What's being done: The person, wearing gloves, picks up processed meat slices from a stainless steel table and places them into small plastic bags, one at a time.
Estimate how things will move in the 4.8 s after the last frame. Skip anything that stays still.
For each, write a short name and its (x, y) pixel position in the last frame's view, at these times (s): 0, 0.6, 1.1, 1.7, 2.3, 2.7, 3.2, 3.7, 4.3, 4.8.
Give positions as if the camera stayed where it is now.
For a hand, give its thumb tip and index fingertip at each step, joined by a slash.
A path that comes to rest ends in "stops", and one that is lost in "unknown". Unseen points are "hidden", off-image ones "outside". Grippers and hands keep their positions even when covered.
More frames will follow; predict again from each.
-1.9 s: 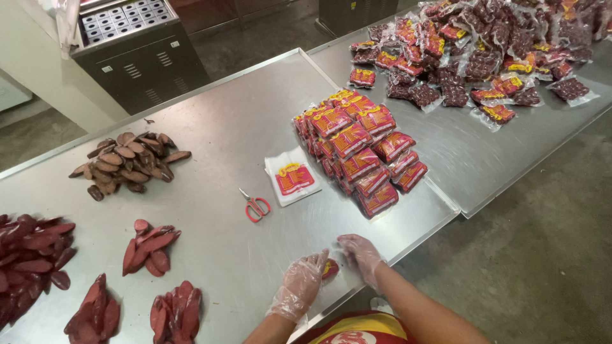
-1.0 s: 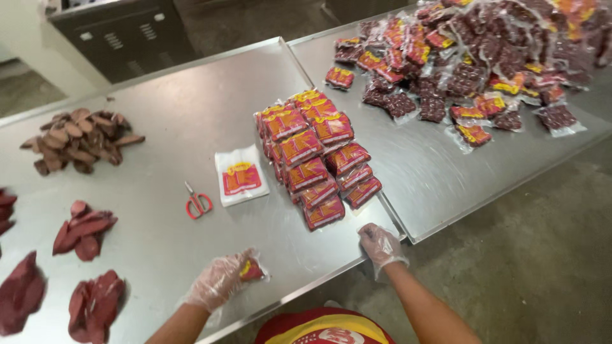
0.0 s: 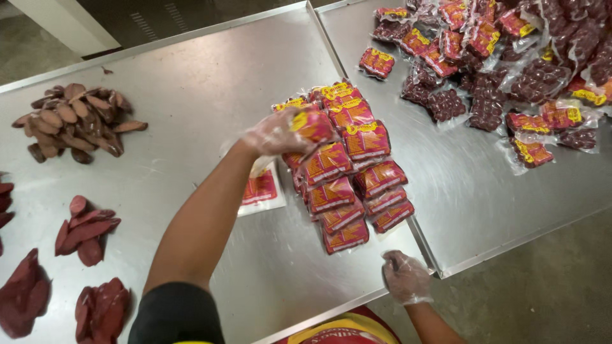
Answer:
filled red and yellow meat pack: (311, 126) (259, 134) stops
printed clear plastic bag: hidden hidden hidden hidden (243, 188) (231, 168) (216, 225) (192, 313) (139, 306) (182, 315)
small pile of red meat slices: (101, 312) (101, 312) (101, 312) (107, 297) (145, 317) (121, 310) (98, 325) stops
left hand: (314, 153)/(311, 109) (239, 191)/(234, 188) outside (103, 283)/(98, 280) (101, 311)/(103, 294) (106, 301)/(124, 288) (214, 239)/(212, 231) (186, 275)/(188, 268) (154, 311)/(156, 298) (111, 316)/(106, 299)
right hand: (388, 262)/(386, 256) (385, 247)/(382, 242) (364, 227)/(364, 229) (319, 314)/(317, 308) (244, 217)/(261, 200) (235, 186)/(247, 187) (210, 230)/(228, 228) (201, 325)/(201, 319) (172, 311)/(171, 305) (185, 315)/(191, 319)

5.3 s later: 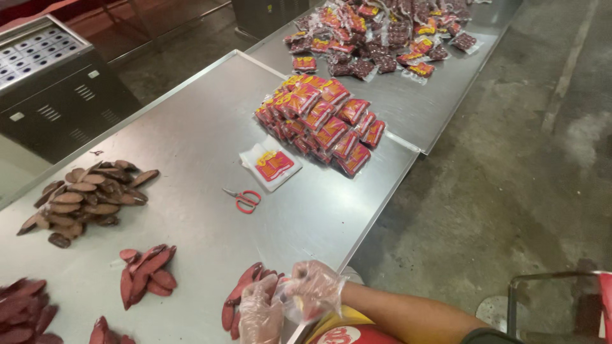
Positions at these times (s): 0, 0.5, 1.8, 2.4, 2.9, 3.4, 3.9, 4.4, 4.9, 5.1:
printed clear plastic bag: (298, 300) (267, 258) (286, 275) (297, 237) (307, 242) (308, 243) (307, 243) (305, 241) stops
left hand: (281, 289)/(271, 276) (257, 288)/(256, 282) (258, 283)/(244, 286) (270, 311)/(249, 284) (258, 295)/(247, 277) (250, 286)/(248, 282) (273, 304)/(272, 297) (284, 301)/(277, 290) (236, 338)/(228, 331) (237, 330)/(229, 322)
right hand: (289, 296)/(299, 290) (293, 271)/(287, 270) (292, 278)/(285, 275) (305, 244)/(302, 247) (317, 248)/(315, 240) (314, 249)/(316, 241) (309, 252)/(313, 241) (316, 246)/(306, 241) stops

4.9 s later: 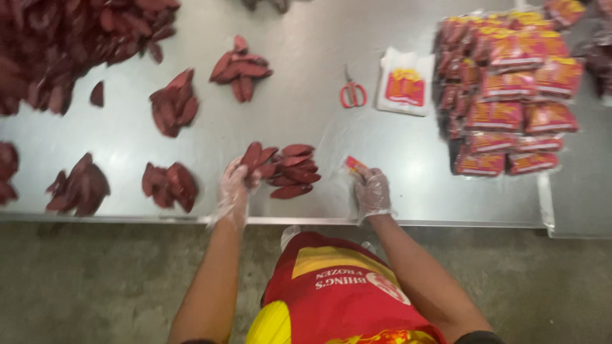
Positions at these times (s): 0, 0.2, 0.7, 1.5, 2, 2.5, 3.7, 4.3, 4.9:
printed clear plastic bag: (355, 167) (352, 167) (349, 168) (398, 141) (377, 177) (384, 178) (381, 177) (373, 181) (385, 188)
red meat slice: (251, 158) (257, 156) (296, 179) (358, 216) (354, 212) hidden hidden hidden hidden
left hand: (245, 167)/(246, 157) (251, 164)/(251, 153) (263, 181)/(255, 167) (352, 231)/(355, 220) (351, 224)/(349, 209) (356, 197)/(347, 195) (360, 201)/(360, 190) (306, 183)/(312, 169) (332, 189)/(337, 180)
right hand: (357, 181)/(357, 167) (355, 179)/(354, 168) (352, 179)/(353, 169) (407, 166)/(405, 153) (364, 191)/(364, 176) (365, 193)/(361, 177) (372, 201)/(364, 180) (372, 195)/(369, 184) (376, 202)/(374, 179)

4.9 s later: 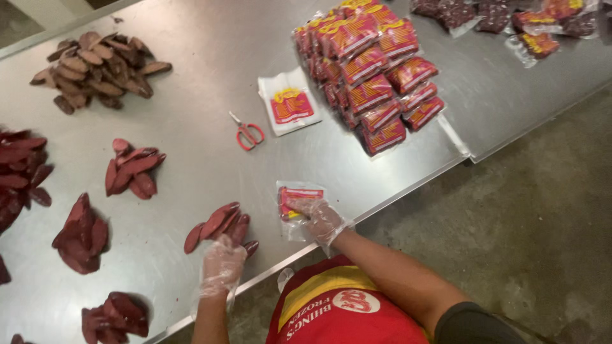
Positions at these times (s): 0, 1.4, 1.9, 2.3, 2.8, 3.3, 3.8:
printed clear plastic bag: (299, 204) (285, 208) (287, 209) (287, 217) (288, 207) (290, 210) (281, 212)
red meat slice: hidden (215, 251) (215, 251) (225, 246) (289, 237) hidden hidden
left hand: (245, 240)/(245, 229) (284, 238)/(285, 233) (286, 237)/(283, 223) (234, 247)/(229, 235) (283, 249)/(281, 240) (284, 216)/(294, 206) (189, 254)/(191, 247)
right hand: (299, 220)/(285, 203) (285, 233)/(277, 230) (286, 228)/(278, 217) (305, 230)/(283, 208) (298, 220)/(283, 197) (298, 240)/(284, 231) (302, 212)/(291, 212)

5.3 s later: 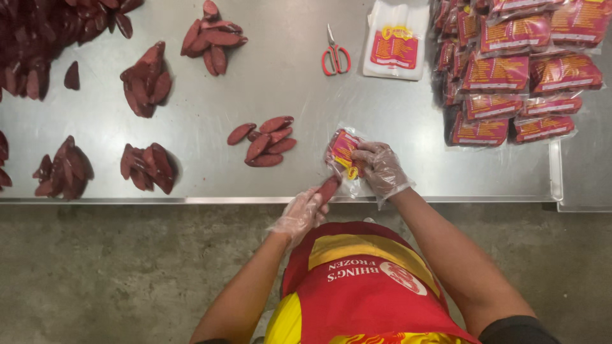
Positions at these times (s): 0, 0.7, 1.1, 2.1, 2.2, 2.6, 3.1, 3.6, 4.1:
printed clear plastic bag: (346, 155) (355, 151) (359, 155) (342, 155) (345, 158) (346, 155) (354, 153) (347, 151) (345, 152)
red meat slice: hidden hidden hidden (246, 138) (247, 138) (277, 193) hidden hidden hidden
red meat slice: (265, 161) (265, 161) (265, 161) (265, 161) (265, 161) (265, 161) (265, 161) (265, 157) (289, 187)
left hand: (320, 195)/(326, 192) (339, 190)/(334, 189) (334, 174)/(336, 170) (259, 153)/(255, 140) (257, 145)/(249, 135) (266, 191)/(273, 186) (343, 182)/(343, 167) (272, 168)/(266, 153) (286, 196)/(283, 188)
right hand: (363, 165)/(355, 158) (334, 169)/(324, 164) (339, 178)/(322, 172) (325, 188)/(332, 158) (336, 186)/(337, 162) (347, 182)/(346, 161) (348, 179)/(345, 163) (339, 176)/(343, 161) (333, 170)/(327, 155)

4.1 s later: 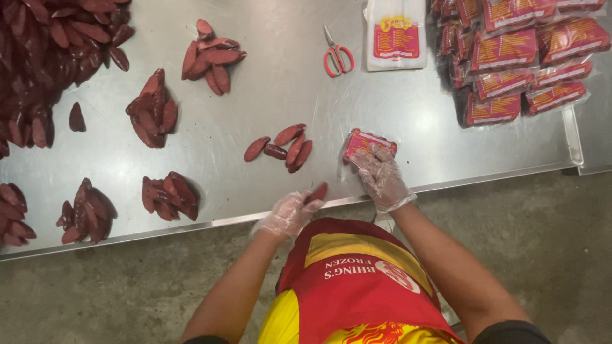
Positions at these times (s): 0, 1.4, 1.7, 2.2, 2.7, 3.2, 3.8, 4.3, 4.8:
red meat slice: (275, 151) (264, 170) (322, 193) hidden hidden hidden hidden hidden hidden
red meat slice: (290, 134) (290, 134) (290, 134) (290, 134) (290, 134) (292, 133) (359, 182) hidden hidden
left hand: (318, 204)/(313, 196) (260, 173)/(261, 166) (316, 194)/(311, 189) (376, 181)/(379, 178) (298, 159)/(297, 144) (289, 138)/(294, 129) (355, 193)/(354, 170) (366, 180)/(367, 164) (345, 187)/(345, 185)
right hand: (360, 173)/(352, 158) (372, 185)/(377, 152) (371, 181)/(370, 164) (377, 183)/(371, 168) (374, 187)/(375, 159) (373, 185)/(373, 160) (371, 182)/(368, 164) stops

